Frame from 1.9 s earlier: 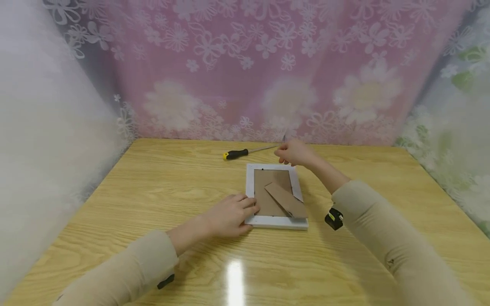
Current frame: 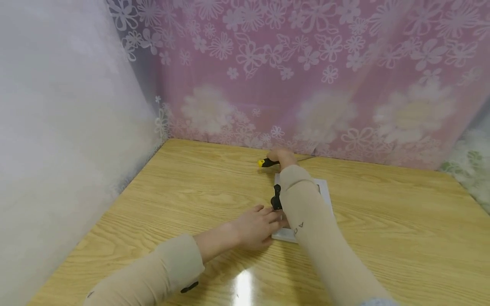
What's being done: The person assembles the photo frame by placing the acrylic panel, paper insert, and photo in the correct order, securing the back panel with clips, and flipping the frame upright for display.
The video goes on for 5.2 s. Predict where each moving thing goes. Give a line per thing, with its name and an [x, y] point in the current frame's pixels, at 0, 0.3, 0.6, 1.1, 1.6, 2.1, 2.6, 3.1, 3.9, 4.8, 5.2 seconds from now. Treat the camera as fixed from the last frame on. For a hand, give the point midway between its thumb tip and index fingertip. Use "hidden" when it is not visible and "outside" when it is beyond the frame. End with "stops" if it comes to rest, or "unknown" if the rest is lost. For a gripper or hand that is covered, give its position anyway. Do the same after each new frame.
black and yellow screwdriver: [277, 162] [290, 158] [313, 160] [347, 165] [367, 184] [382, 208] [376, 211] [379, 209] [375, 214] [376, 210] [376, 205]
right hand: [275, 156] [287, 156] [313, 163] [354, 172] [371, 191] [395, 216] [382, 216] [387, 218] [386, 221] [388, 216] [388, 211]

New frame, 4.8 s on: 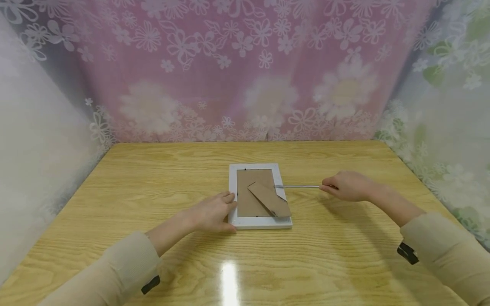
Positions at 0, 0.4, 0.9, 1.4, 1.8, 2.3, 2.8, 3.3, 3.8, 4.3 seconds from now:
black and yellow screwdriver: [322, 187] [321, 182] [320, 178] [320, 178] [320, 179] [322, 182] [321, 182] [319, 180] [318, 173] [315, 171]
right hand: [331, 192] [331, 187] [330, 181] [331, 181] [331, 184] [331, 187] [331, 186] [329, 185] [328, 178] [325, 175]

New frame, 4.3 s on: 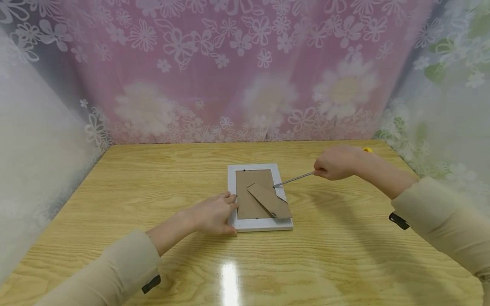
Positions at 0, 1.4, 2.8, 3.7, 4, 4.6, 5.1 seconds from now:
black and yellow screwdriver: [315, 172] [305, 166] [323, 176] [330, 187] [333, 187] [350, 193] [344, 207]
white photo frame with brown backing: [257, 195] [257, 195] [257, 196] [256, 198] [253, 202] [250, 204] [248, 202]
left hand: [242, 218] [243, 218] [238, 192] [239, 205] [237, 215] [245, 225] [253, 225]
right hand: [326, 176] [317, 168] [327, 182] [335, 191] [337, 191] [354, 199] [348, 213]

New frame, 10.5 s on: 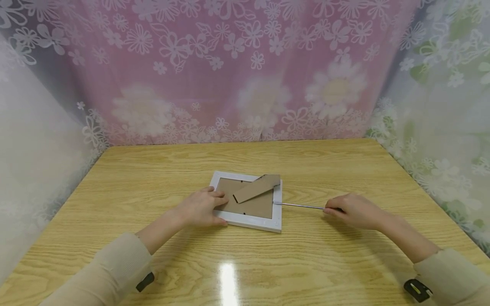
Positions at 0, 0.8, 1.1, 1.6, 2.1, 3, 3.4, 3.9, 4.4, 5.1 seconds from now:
black and yellow screwdriver: [325, 208] [325, 203] [323, 196] [312, 183] [295, 175] [252, 170] [273, 165] [314, 182] [324, 204] [319, 197]
right hand: [330, 215] [332, 209] [332, 203] [322, 187] [301, 170] [259, 174] [272, 172] [321, 189] [328, 208] [329, 204]

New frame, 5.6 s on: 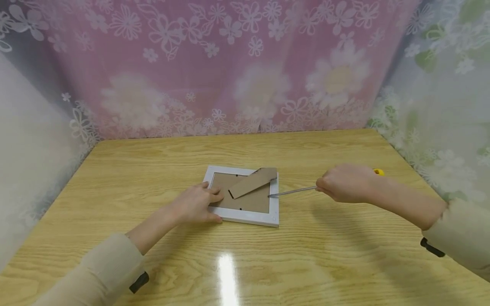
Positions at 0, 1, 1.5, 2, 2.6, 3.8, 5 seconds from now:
black and yellow screwdriver: [318, 187] [301, 175] [304, 174] [322, 190] [321, 191] [304, 177] [321, 186]
right hand: [331, 194] [319, 173] [321, 175] [330, 196] [332, 198] [324, 178] [329, 193]

